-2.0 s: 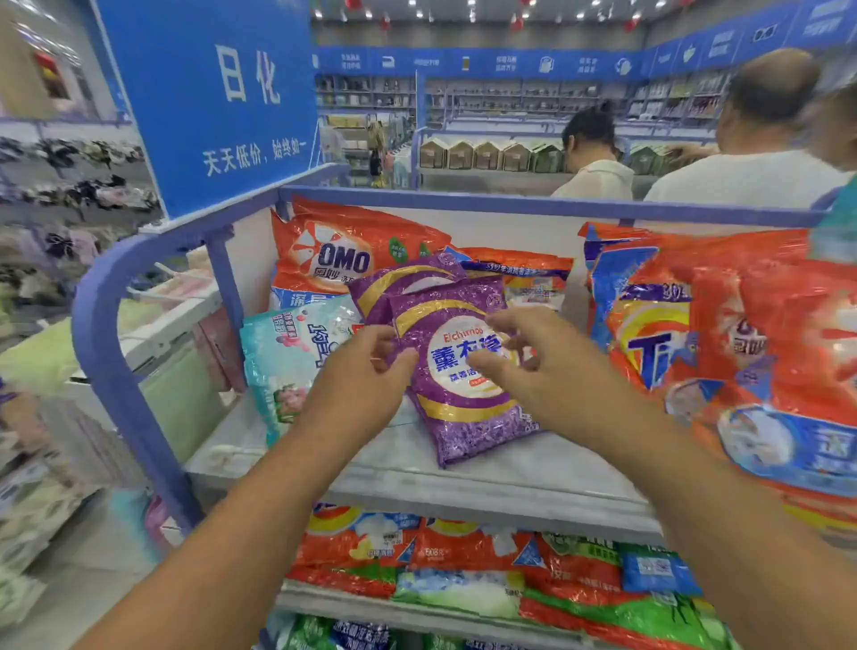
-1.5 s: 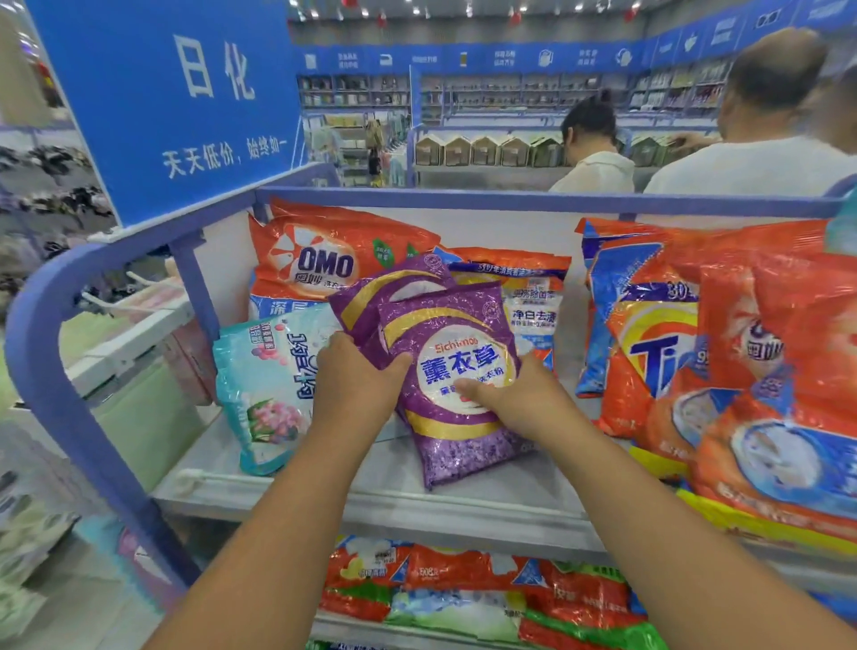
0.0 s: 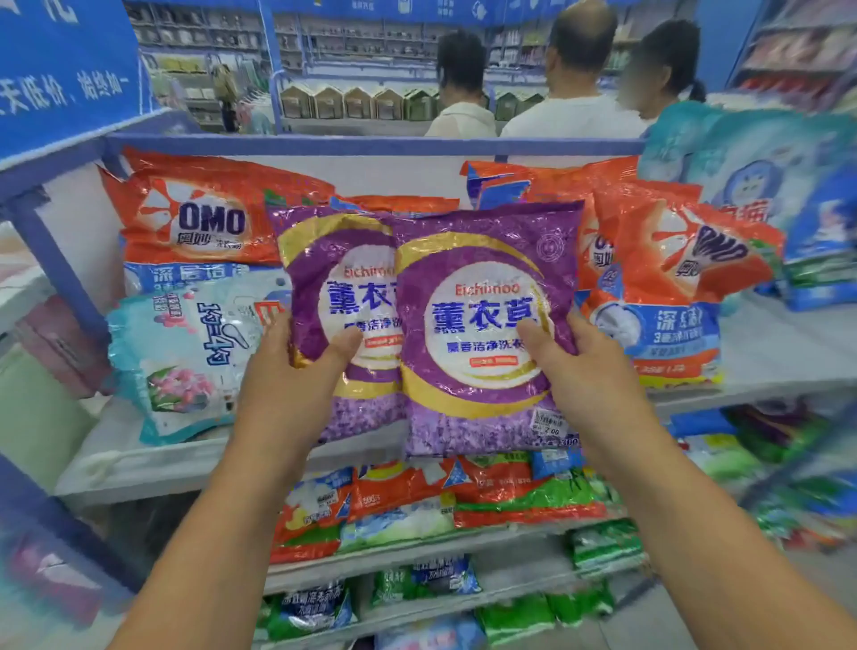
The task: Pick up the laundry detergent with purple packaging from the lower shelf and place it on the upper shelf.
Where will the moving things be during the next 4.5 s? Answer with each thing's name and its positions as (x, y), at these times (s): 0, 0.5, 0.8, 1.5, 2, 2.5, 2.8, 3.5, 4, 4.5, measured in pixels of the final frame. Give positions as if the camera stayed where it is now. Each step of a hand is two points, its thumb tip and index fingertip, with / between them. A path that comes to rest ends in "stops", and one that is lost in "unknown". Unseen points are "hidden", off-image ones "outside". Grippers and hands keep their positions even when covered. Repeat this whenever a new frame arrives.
purple Eichimoo detergent bag: (487, 328) (749, 425) outside outside outside outside outside outside outside hidden
purple Eichimoo detergent bag: (348, 319) (555, 378) (796, 420) outside outside outside outside outside outside outside
left hand: (355, 322)/(329, 301) (560, 400)/(564, 378) (841, 435)/(843, 407) outside outside outside outside outside outside outside
right hand: (520, 317)/(517, 316) (833, 405)/(779, 436) outside outside outside outside outside outside outside outside

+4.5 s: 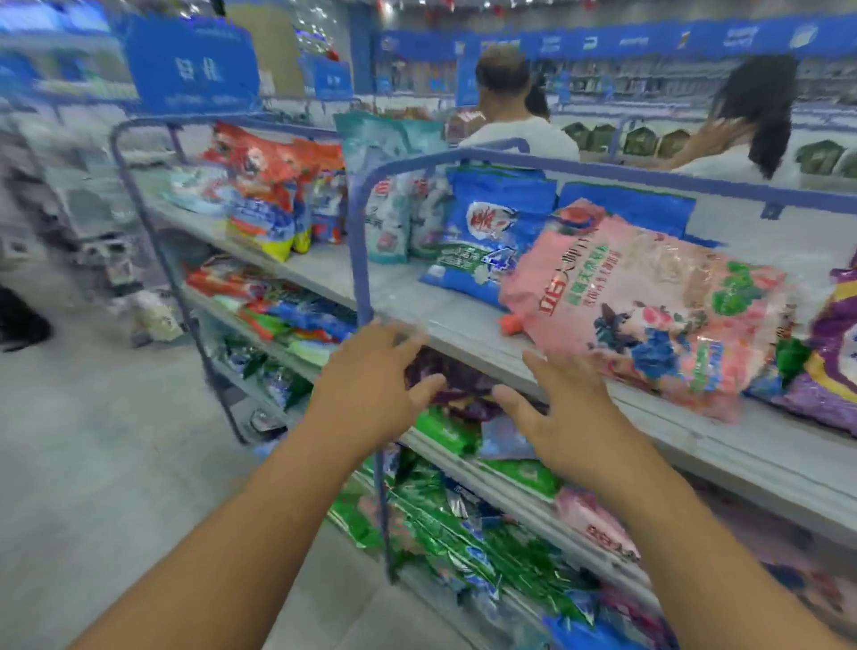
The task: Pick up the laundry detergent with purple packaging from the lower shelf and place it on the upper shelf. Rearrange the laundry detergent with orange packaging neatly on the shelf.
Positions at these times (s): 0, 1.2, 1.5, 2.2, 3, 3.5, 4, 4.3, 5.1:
orange OMO detergent bag: (264, 201) (264, 201) (264, 201) (245, 176) (252, 195) stops
teal White Cat detergent pouch: (198, 188) (198, 188) (198, 188) (198, 188) (198, 188) (202, 192) (173, 142) (182, 156) (194, 149)
left hand: (445, 370)/(422, 323) (200, 249)/(193, 227) (218, 226)/(215, 203) (219, 181)/(226, 171) (218, 183)/(225, 177) (222, 179)/(216, 176) (171, 134)/(164, 149) (180, 167)/(186, 160) (190, 159)/(196, 158)
right hand: (498, 384)/(522, 344) (226, 237)/(263, 230) (240, 223)/(277, 210) (233, 189)/(242, 175) (247, 195)/(258, 188) (179, 190)/(180, 188) (174, 172)/(188, 180) (184, 178)/(200, 178) (202, 166)/(215, 169)

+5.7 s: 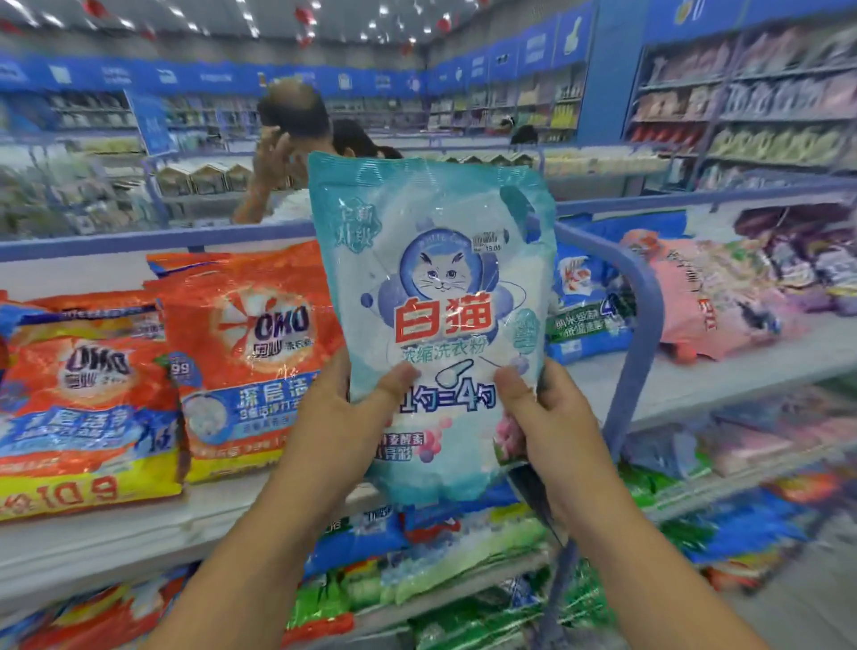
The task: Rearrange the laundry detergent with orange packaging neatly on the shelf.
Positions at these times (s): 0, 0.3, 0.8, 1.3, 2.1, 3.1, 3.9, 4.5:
orange OMO detergent bag: (87, 415) (87, 415) (87, 415) (87, 415) (87, 415) outside outside outside
teal White Cat detergent pouch: (439, 328) (463, 298) (470, 311) stops
left hand: (408, 364)/(399, 350) (438, 334)/(431, 312) (448, 335)/(436, 330) (386, 425)/(378, 391) (26, 464)/outside outside outside outside
right hand: (499, 367)/(496, 365) (508, 330)/(511, 322) (474, 331)/(506, 323) (439, 431)/(468, 378) (52, 471)/(130, 403) outside outside outside/(35, 383)

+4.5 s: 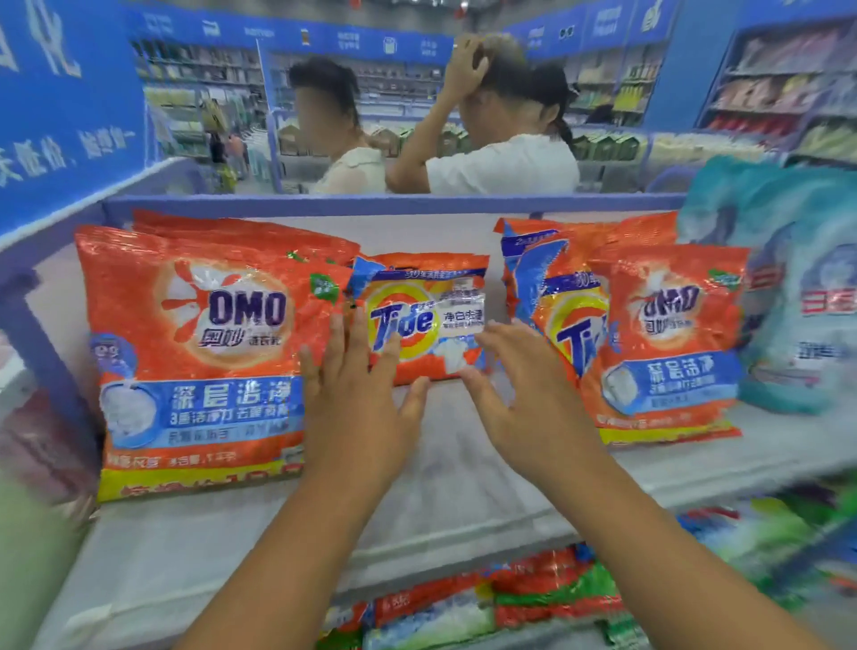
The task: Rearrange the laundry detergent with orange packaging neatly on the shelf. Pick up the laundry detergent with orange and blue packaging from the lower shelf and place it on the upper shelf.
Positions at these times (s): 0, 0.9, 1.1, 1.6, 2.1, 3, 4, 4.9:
orange OMO detergent bag: (669, 342) (653, 355) (651, 355) (424, 371) (229, 418) (206, 433) stops
small orange and blue Tide bag: (429, 565) (429, 565) (429, 565) (429, 565) (429, 565) (429, 565) (429, 565) outside
left hand: (425, 373)/(396, 328) (613, 347)/(600, 349) (597, 341)/(589, 345) (341, 360)/(357, 379) (75, 399)/(93, 435) outside/(260, 610) (420, 591)/(371, 563) outside
right hand: (466, 370)/(475, 342) (700, 360)/(683, 357) (700, 353)/(688, 346) (481, 375)/(476, 365) (293, 392)/(295, 397) outside/(442, 625) (465, 573)/(489, 543) outside

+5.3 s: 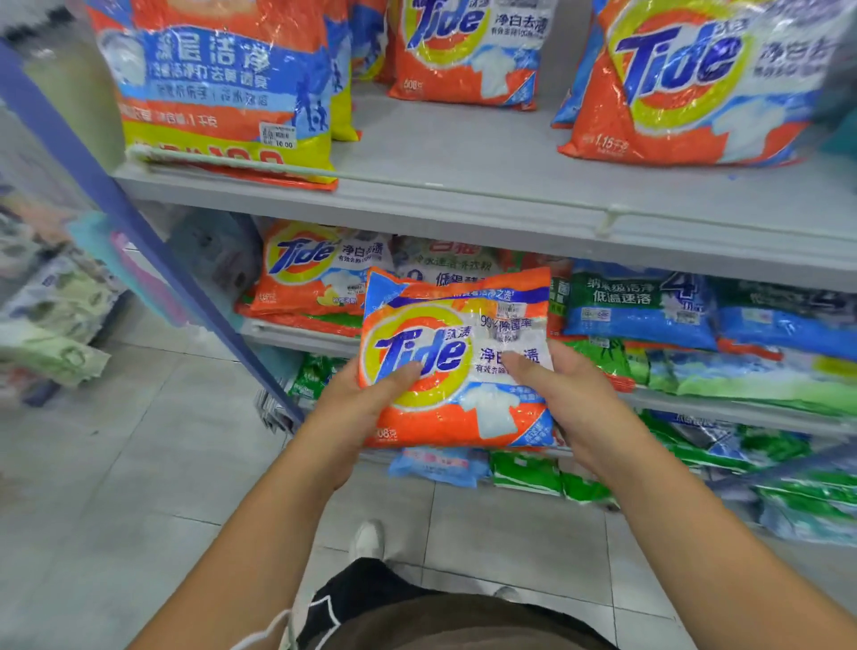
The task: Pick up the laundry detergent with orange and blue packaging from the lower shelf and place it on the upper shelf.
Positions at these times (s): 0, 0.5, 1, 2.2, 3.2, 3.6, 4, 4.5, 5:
small orange and blue Tide bag: (458, 359) (498, 116) outside (475, 35) stops
large orange and blue Tide bag: (319, 272) (319, 272) (319, 272) (319, 272) (319, 272) (294, 272) (316, 297) (355, 328) (591, 384)
left hand: (421, 370)/(413, 359) (435, 168)/(413, 137) outside (435, 147)/(407, 112) (295, 290)/(276, 261) (292, 259)/(273, 260) (302, 284)/(296, 285) (331, 315)/(320, 298) (498, 365)/(469, 303)
right hand: (502, 358)/(497, 342) (560, 162)/(564, 126) outside (463, 137)/(496, 100) (356, 296)/(386, 267) (339, 267)/(385, 280) (344, 283)/(399, 284) (404, 315)/(428, 303) (663, 393)/(646, 360)

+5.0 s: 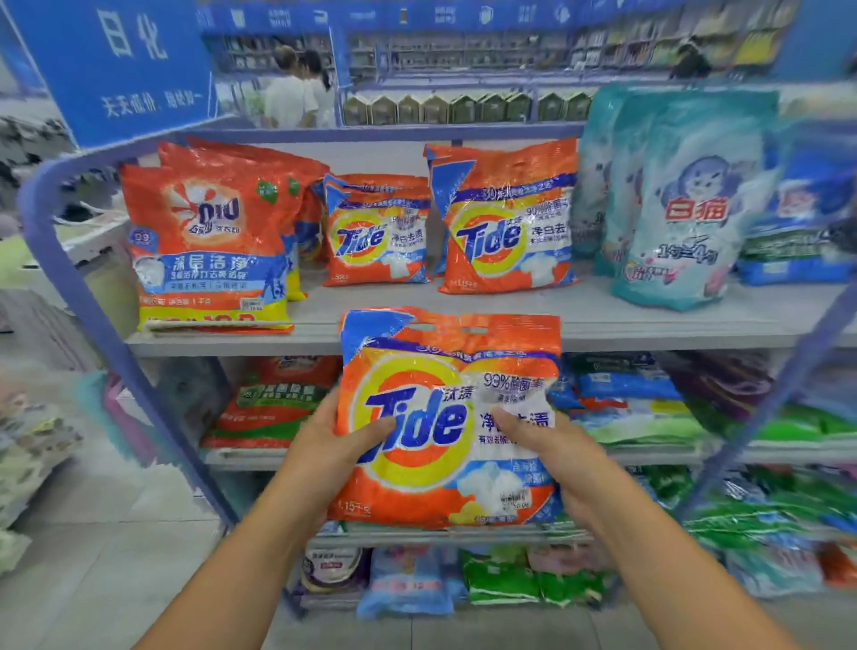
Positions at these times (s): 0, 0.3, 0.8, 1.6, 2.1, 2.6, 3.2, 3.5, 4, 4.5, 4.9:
large orange and blue Tide bag: (449, 418) (486, 323) (516, 231) stops
blue Diao detergent bag: (523, 393) (523, 393) (523, 393) (523, 393) (523, 393) (523, 393) (533, 406) (533, 409) (533, 425) (623, 409) outside
blue Diao detergent bag: (619, 379) (619, 379) (619, 379) (619, 379) (619, 379) (619, 379) (630, 397) (639, 400) (660, 415) (838, 449) outside
left hand: (394, 416)/(376, 385) (438, 318)/(422, 291) (482, 225)/(466, 201) (496, 253)/(444, 218) (551, 397)/(535, 350) (522, 393)/(482, 380) (537, 394)/(506, 406) (546, 397)/(526, 408) (555, 436)/(526, 425) (656, 437)/(605, 420) outside
right hand: (491, 418)/(487, 403) (544, 308)/(545, 298) (558, 215)/(565, 222) (564, 268)/(585, 237) (581, 419)/(574, 379) (615, 385)/(639, 373) (622, 391)/(646, 401) (631, 396)/(633, 401) (665, 436)/(669, 416) outside outside

